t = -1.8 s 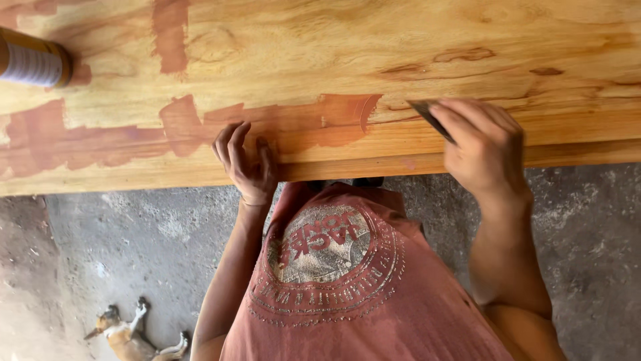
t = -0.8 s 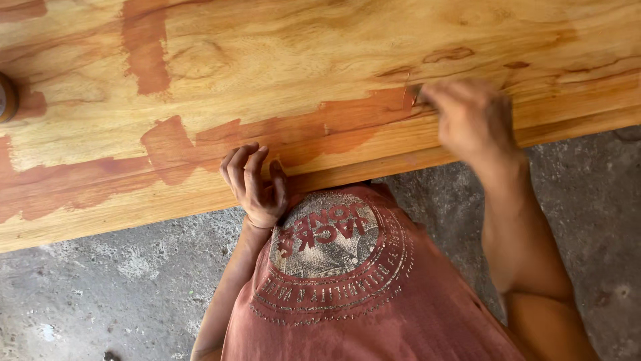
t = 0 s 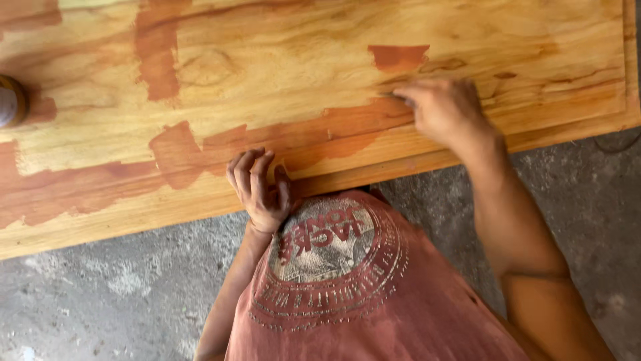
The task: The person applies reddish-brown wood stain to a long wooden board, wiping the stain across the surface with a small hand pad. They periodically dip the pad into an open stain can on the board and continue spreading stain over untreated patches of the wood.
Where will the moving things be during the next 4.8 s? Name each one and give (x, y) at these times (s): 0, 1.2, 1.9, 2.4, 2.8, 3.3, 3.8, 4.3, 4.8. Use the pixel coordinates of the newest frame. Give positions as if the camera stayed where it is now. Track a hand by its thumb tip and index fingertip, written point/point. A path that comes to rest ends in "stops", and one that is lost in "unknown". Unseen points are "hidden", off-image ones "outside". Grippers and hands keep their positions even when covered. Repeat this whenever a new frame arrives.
small dark flat scraper pad: (397, 95) (393, 154) (439, 127) (441, 107) (470, 91) (496, 98) (506, 93) (490, 82) (558, 70)
left hand: (277, 165)/(270, 152) (318, 156)/(316, 137) (314, 158)/(314, 141) (312, 153)/(314, 138) (309, 151)/(308, 137) (334, 148)/(337, 133) (367, 151)/(373, 131) stops
right hand: (411, 78)/(396, 78) (396, 148)/(386, 143) (450, 130)/(437, 129) (441, 124)/(442, 125) (453, 109)/(457, 109) (500, 108)/(488, 103) (495, 116)/(501, 107) (485, 97)/(484, 86) (544, 83)/(549, 83)

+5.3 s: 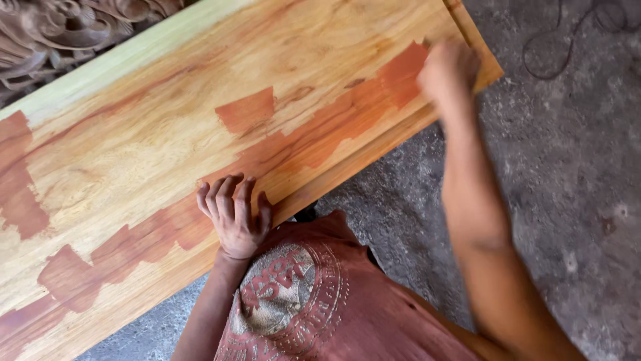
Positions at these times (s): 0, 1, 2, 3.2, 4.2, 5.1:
small dark flat scraper pad: (429, 47) (363, 37) outside (258, 9) (270, 25) (319, 56)
left hand: (261, 193)/(250, 177) (259, 190)/(246, 171) (258, 186)/(243, 170) (254, 178)/(238, 162) stops
right hand: (422, 68)/(423, 65) (381, 24)/(382, 24) outside outside (282, 32)/(278, 36) (330, 62)/(321, 48)

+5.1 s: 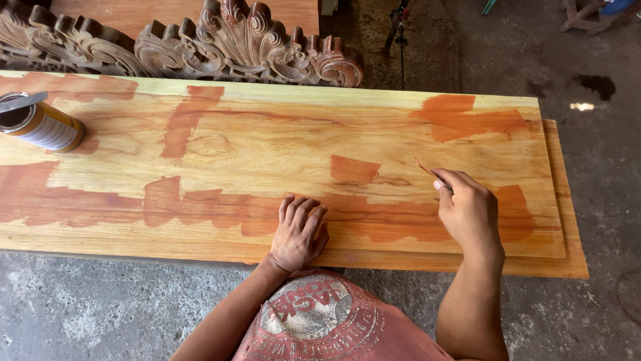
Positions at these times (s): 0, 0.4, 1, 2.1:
small dark flat scraper pad: (431, 172) (428, 177) (419, 160) (385, 108)
right hand: (437, 181)/(436, 169) (434, 183)/(433, 172) (434, 164)/(424, 156) (402, 111)/(399, 115)

